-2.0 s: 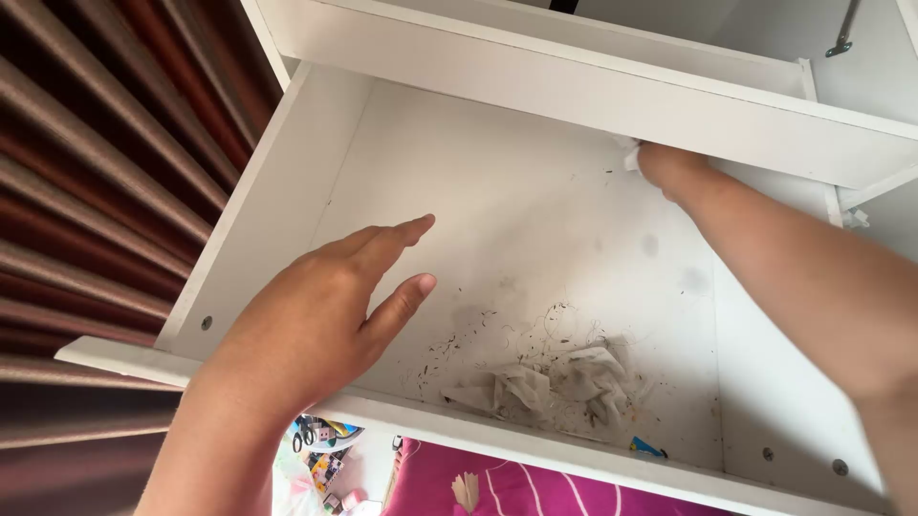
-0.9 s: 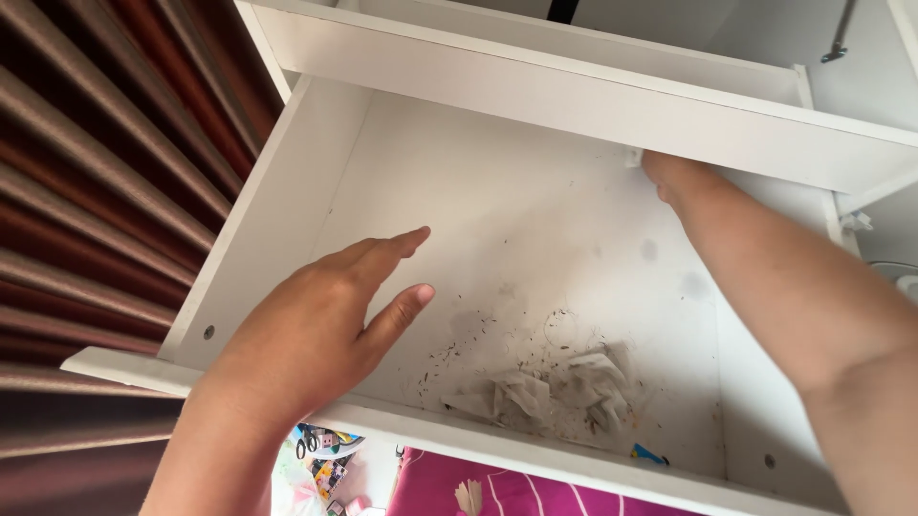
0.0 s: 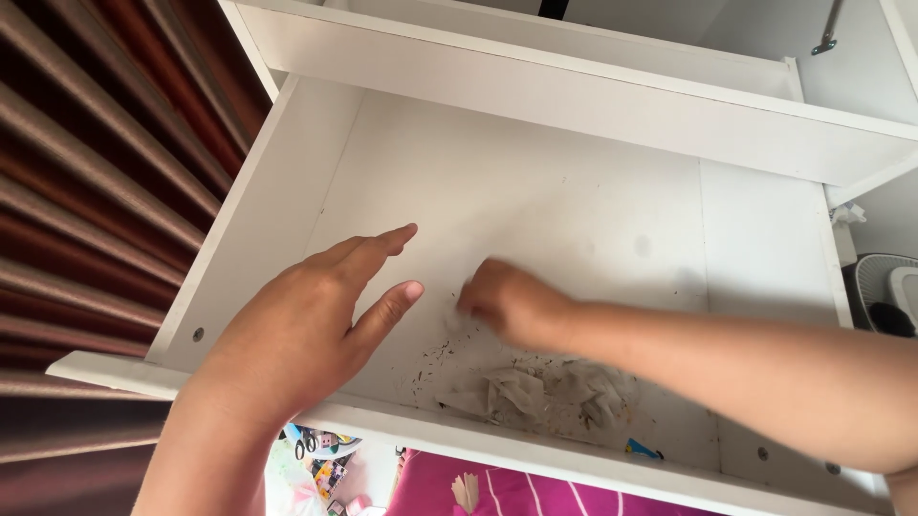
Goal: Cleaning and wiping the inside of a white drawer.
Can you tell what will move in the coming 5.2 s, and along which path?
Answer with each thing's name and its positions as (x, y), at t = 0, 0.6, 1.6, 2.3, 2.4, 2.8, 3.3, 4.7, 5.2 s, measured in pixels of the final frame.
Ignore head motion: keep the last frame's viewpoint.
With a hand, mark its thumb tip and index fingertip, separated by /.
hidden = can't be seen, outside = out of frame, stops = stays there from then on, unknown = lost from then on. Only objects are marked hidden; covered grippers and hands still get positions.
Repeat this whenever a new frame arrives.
small white cleaning wipe: (462, 305) (532, 264) (467, 217) (467, 288) (467, 298) (466, 339) hidden (579, 303) (571, 334)
left hand: (417, 287)/(408, 222) (422, 288)/(409, 220) (445, 292)/(419, 229) (478, 318)/(456, 269) (500, 331)/(486, 265) (488, 352)/(498, 274) (470, 313)/(486, 272) (479, 283)/(503, 274) (481, 293)/(514, 281)
right hand: (482, 298)/(467, 291) (556, 260)/(527, 254) (479, 225)/(468, 228) (397, 301)/(375, 287) (461, 315)/(456, 255) (495, 333)/(480, 346) (507, 393)/(497, 394) (603, 303)/(568, 305) (585, 316)/(570, 309)

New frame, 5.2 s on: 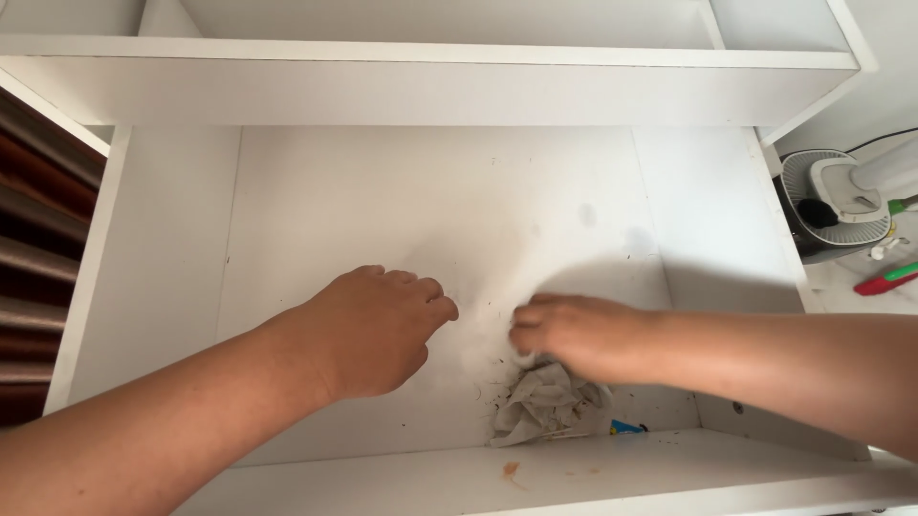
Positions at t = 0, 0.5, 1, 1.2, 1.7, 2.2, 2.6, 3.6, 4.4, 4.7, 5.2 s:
small white cleaning wipe: (522, 354) hidden hidden hidden hidden hidden (609, 399) (585, 386) hidden hidden hidden
wad of dirty crumpled tissues: (552, 406) (552, 406) (552, 406) (552, 406) (552, 406) (552, 406) (552, 406) (552, 406) (485, 390) (463, 402) (477, 422)
left hand: (407, 344)/(444, 317) (404, 349)/(447, 315) (409, 353)/(450, 321) (410, 357)/(448, 322) (420, 364)/(452, 332) (412, 361)/(445, 334) (412, 361)/(441, 333) (411, 362)/(447, 332) (375, 382)/(414, 323) (375, 404)/(404, 332) (232, 467)/(263, 374)
right hand: (532, 331)/(515, 326) (626, 261)/(615, 261) (610, 179)/(600, 173) (574, 235)/(581, 236) (623, 229)/(627, 233) (633, 350)/(641, 351) (623, 399)/(626, 397) (580, 394)/(596, 393) (482, 438)/(511, 325) (493, 397)/(479, 352) (435, 337)/(405, 316)

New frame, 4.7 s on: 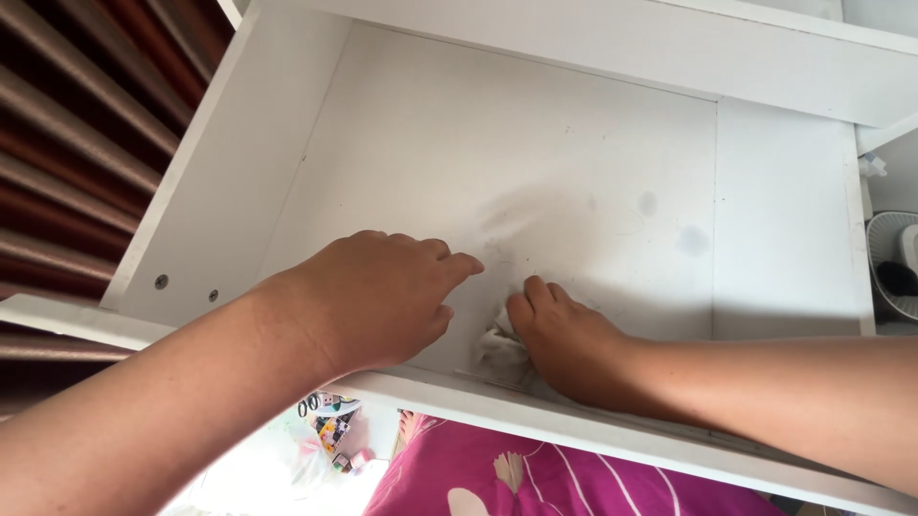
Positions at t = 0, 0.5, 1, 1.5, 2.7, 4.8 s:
wad of dirty crumpled tissues: (505, 347) (547, 363) stops
white and green plastic bag: hidden (281, 505) (281, 505) (281, 505) outside hidden
left hand: (440, 314)/(471, 267) (343, 314)/(372, 256) unknown
right hand: (532, 352)/(527, 310) (498, 274)/(475, 252) outside outside outside unknown

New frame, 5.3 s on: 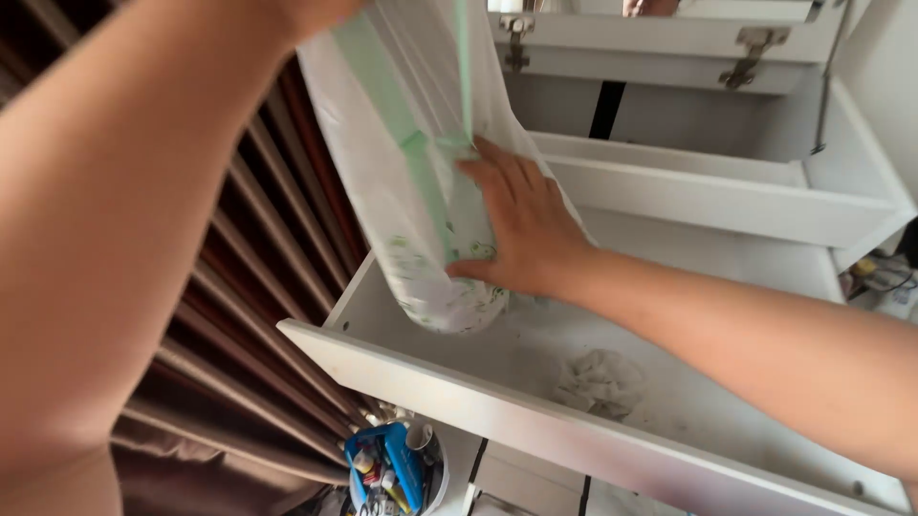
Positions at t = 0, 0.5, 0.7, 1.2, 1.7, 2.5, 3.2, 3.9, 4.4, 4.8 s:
small white cleaning wipe: hidden hidden hidden hidden hidden (573, 330) (562, 396) (585, 425) (623, 334) (521, 265)
wad of dirty crumpled tissues: (600, 383) (600, 383) (600, 383) (600, 383) (606, 398) (516, 247) (516, 247) (516, 247) hidden hidden
white and green plastic bag: (430, 179) (464, 231) (469, 224) (436, 223) (434, 230) (438, 230) (437, 234) (434, 231) (442, 230) (417, 221)
right hand: (455, 267)/(467, 162) (524, 206)/(491, 177) (529, 215)/(499, 179) (543, 253)/(540, 213) (637, 425)/(552, 382) (560, 316)/(542, 305) (586, 399)/(556, 404) (622, 441)/(608, 442) (611, 345)/(597, 344) (499, 229)/(487, 230)

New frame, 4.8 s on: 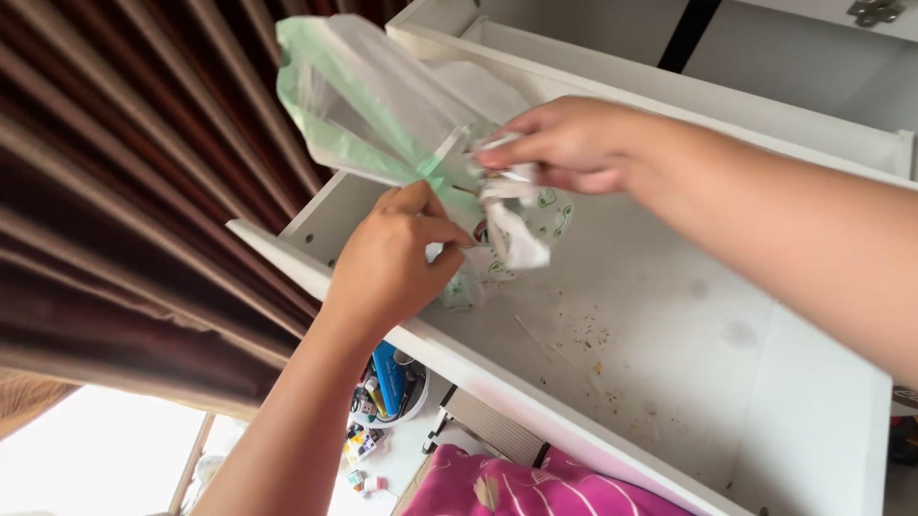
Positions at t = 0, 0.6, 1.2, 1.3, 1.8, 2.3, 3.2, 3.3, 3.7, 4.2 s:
white and green plastic bag: (423, 143) (416, 162) (416, 173) (433, 179) (433, 161) stops
left hand: (450, 254)/(466, 240) (447, 251)/(463, 236) (425, 256)/(440, 237) (421, 253)/(429, 239) (693, 219)/(707, 152) outside outside outside outside outside
right hand: (489, 160)/(480, 161) (457, 172)/(448, 165) (507, 170)/(471, 152) (541, 129)/(523, 101) outside outside outside outside outside outside

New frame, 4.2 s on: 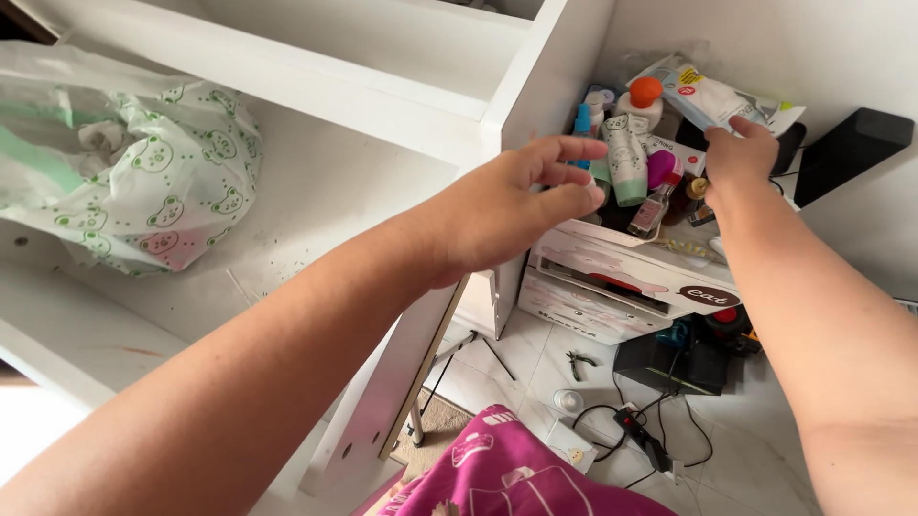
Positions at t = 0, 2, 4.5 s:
blue and white wet wipes pack: (720, 103) (405, 514) outside
left hand: (599, 202)/(602, 153) outside/(247, 314) (469, 93)/(489, 34)
right hand: (711, 129)/(732, 117) (508, 423)/(478, 376) outside

